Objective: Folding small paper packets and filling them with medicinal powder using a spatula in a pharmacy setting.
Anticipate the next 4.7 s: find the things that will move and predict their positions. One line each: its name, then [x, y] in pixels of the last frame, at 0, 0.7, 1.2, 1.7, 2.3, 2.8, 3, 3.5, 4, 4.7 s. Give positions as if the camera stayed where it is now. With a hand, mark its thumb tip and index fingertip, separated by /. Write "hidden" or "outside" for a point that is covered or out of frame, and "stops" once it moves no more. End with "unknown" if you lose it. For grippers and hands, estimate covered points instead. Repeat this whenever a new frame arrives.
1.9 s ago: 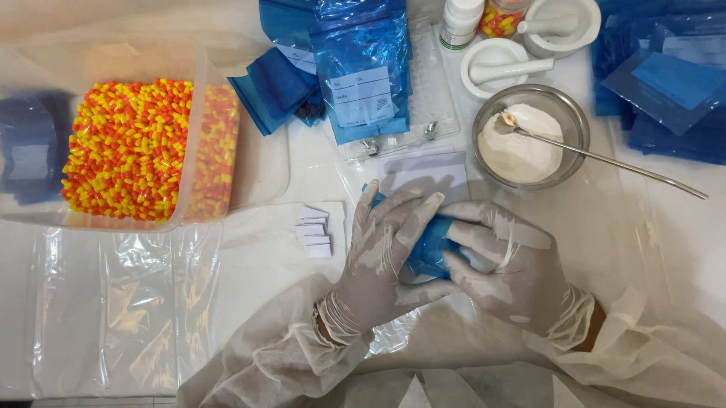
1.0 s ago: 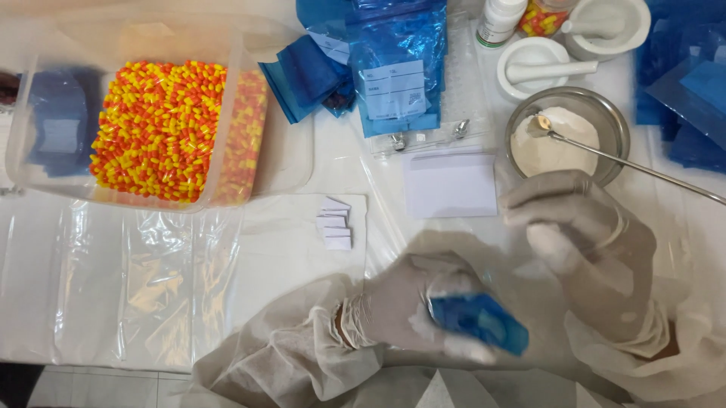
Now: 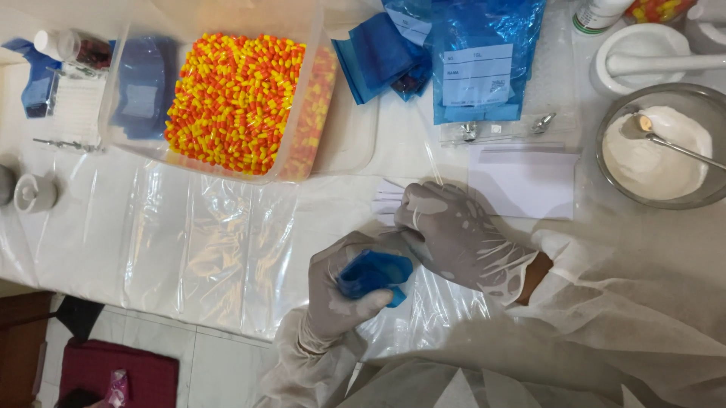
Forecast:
blue zip bag: [375, 275] [386, 269] [366, 268] [365, 265] [370, 268] [355, 258] [356, 259] [362, 261] stops
small folded paper packet: [388, 220] [406, 251] hidden hidden hidden hidden hidden hidden hidden hidden
small folded paper packet: [385, 209] [385, 209] [385, 209] [389, 217] [382, 253] hidden hidden hidden hidden hidden
small folded paper packet: [385, 201] [385, 201] [385, 201] [385, 201] [385, 201] [387, 205] [390, 208] [382, 224] hidden hidden
left hand: [396, 294]/[400, 260] [412, 292]/[388, 234] [388, 281]/[364, 235] [391, 282]/[361, 234] [397, 281]/[364, 229] [378, 272]/[347, 228] [382, 275]/[347, 228] [387, 274]/[354, 225] stops
right hand: [394, 230]/[405, 229] [448, 235]/[467, 256] [414, 201]/[426, 208] [404, 217]/[406, 217] [396, 247]/[400, 253] [392, 209]/[399, 207] [400, 209]/[409, 211] [397, 214]/[399, 226] [394, 196]/[403, 190] [395, 207]/[392, 213]

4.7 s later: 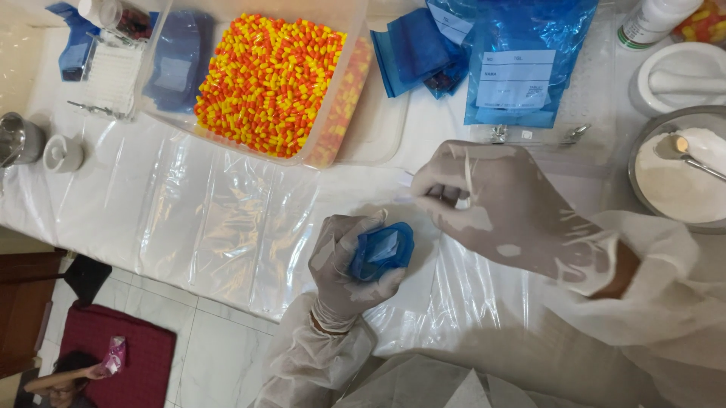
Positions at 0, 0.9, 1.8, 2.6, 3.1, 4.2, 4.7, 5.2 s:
blue zip bag: [382, 250] [384, 249] [385, 249] [643, 227] [599, 214] [634, 189] [651, 196] [652, 156]
small folded paper packet: hidden [409, 181] [439, 162] [675, 217] hidden hidden hidden hidden
left hand: [404, 264]/[378, 219] [406, 265]/[379, 217] [413, 267]/[384, 218] [670, 263]/[674, 171] [644, 245]/[642, 155] [616, 162]/[568, 203] [614, 204]/[636, 204] [617, 154]/[627, 177]
right hand: [420, 202]/[417, 206] [416, 192]/[426, 188] [466, 164]/[462, 168] outside [632, 251]/[637, 207] outside/[715, 184] outside outside

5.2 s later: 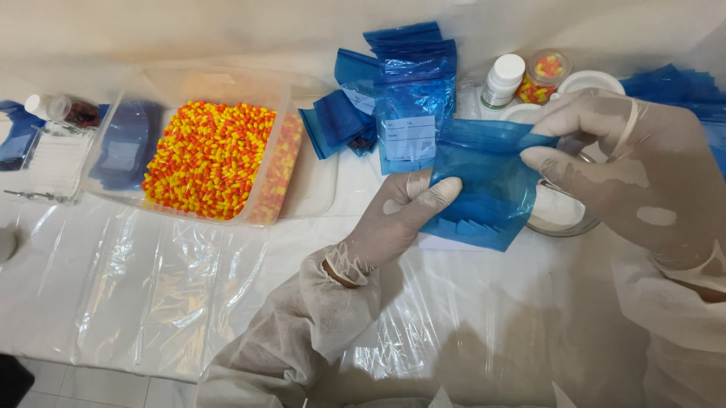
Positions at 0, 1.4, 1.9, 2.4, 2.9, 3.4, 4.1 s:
blue zip bag: [484, 184] [471, 194] [467, 177] [474, 138] [434, 138] [411, 125] [416, 109]
left hand: [458, 184]/[473, 199] [450, 182]/[439, 191] [425, 162]/[426, 178] [482, 202]/[451, 141] [411, 150]/[423, 145] [395, 133]/[377, 121] [401, 155]/[382, 117]
right hand: [527, 157]/[532, 145] [479, 184]/[496, 180] [494, 181]/[551, 205] [477, 161]/[491, 189] [456, 166]/[468, 117] [439, 140]/[437, 139] [433, 146]/[459, 124]

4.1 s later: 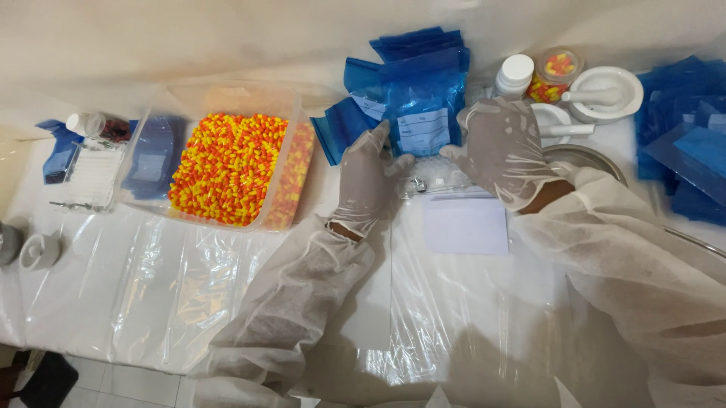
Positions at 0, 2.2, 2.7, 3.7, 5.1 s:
blue zip bag: [423, 113] [431, 129] stops
stack of white papers: [465, 221] [465, 221] [465, 221] [467, 214] [475, 209]
left hand: [409, 159]/[390, 123] [463, 239]/[458, 219] [431, 213]/[428, 205] [442, 231]/[445, 223] [448, 218]/[449, 209]
right hand: [440, 149]/[466, 126] [671, 247]/[626, 214] [483, 251]/[480, 238] [463, 264]/[479, 226] [484, 263]/[479, 239]

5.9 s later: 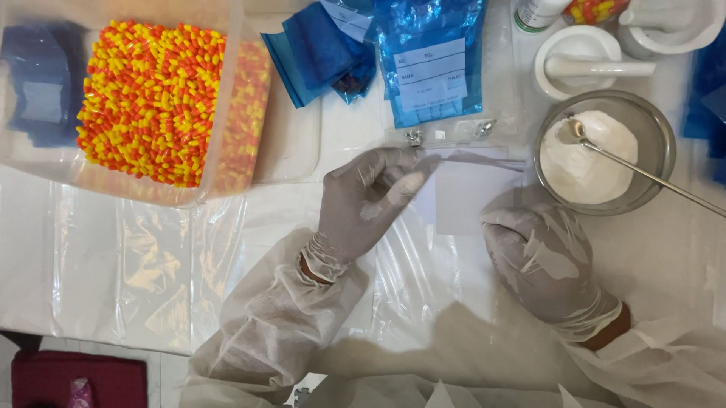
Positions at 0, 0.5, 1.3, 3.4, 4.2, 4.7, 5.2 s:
white paper sheet: [471, 202] [446, 225] [451, 256] [442, 277] [460, 272] [471, 277] [467, 278]
stack of white papers: [471, 168] [473, 194] stops
long metal spatula: [651, 175] [651, 175] [651, 175] [651, 175] [651, 175] [676, 191] [688, 223]
left hand: [420, 177]/[418, 168] [433, 207]/[431, 203] [436, 247]/[451, 231] [438, 248]/[442, 246] [448, 243]/[439, 229] stops
right hand: [465, 251]/[472, 221] [462, 256]/[479, 231] [499, 251]/[485, 245] [486, 253]/[468, 249] [624, 253]/[602, 263] [699, 204]/[685, 181] [703, 222]/[678, 215]

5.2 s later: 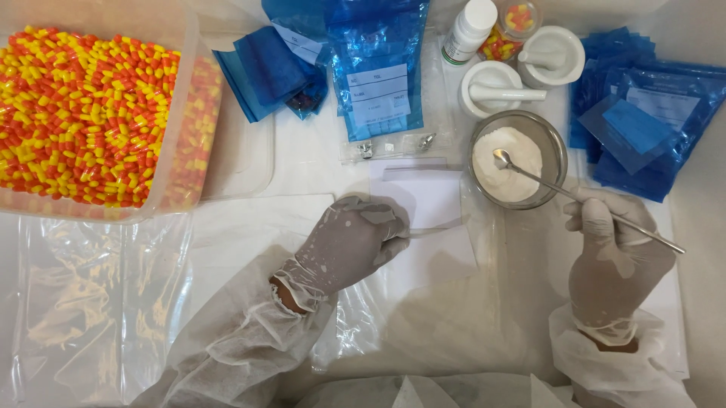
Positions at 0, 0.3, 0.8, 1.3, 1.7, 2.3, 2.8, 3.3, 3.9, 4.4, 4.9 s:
long metal spatula: [588, 204] [585, 197] [587, 196] [583, 257] [532, 272] [597, 207] [561, 190] stops
left hand: [405, 233]/[399, 231] [407, 234]/[400, 230] [403, 230]/[400, 232] [406, 237]/[399, 231] [403, 233]/[397, 236] [391, 238]/[392, 242] [403, 242]/[401, 239] [406, 244]/[400, 243] [403, 240]/[406, 229] [385, 277]/[400, 261] [403, 269]/[396, 264]
right hand: [598, 199]/[581, 197] [597, 195]/[582, 190] [603, 196]/[585, 190] [630, 262]/[608, 261] [552, 270]/[535, 266] [635, 220]/[610, 213] [612, 236]/[600, 192] [597, 284]/[618, 279] [467, 285]/[455, 269] [469, 293]/[457, 273] [467, 276]/[470, 274]

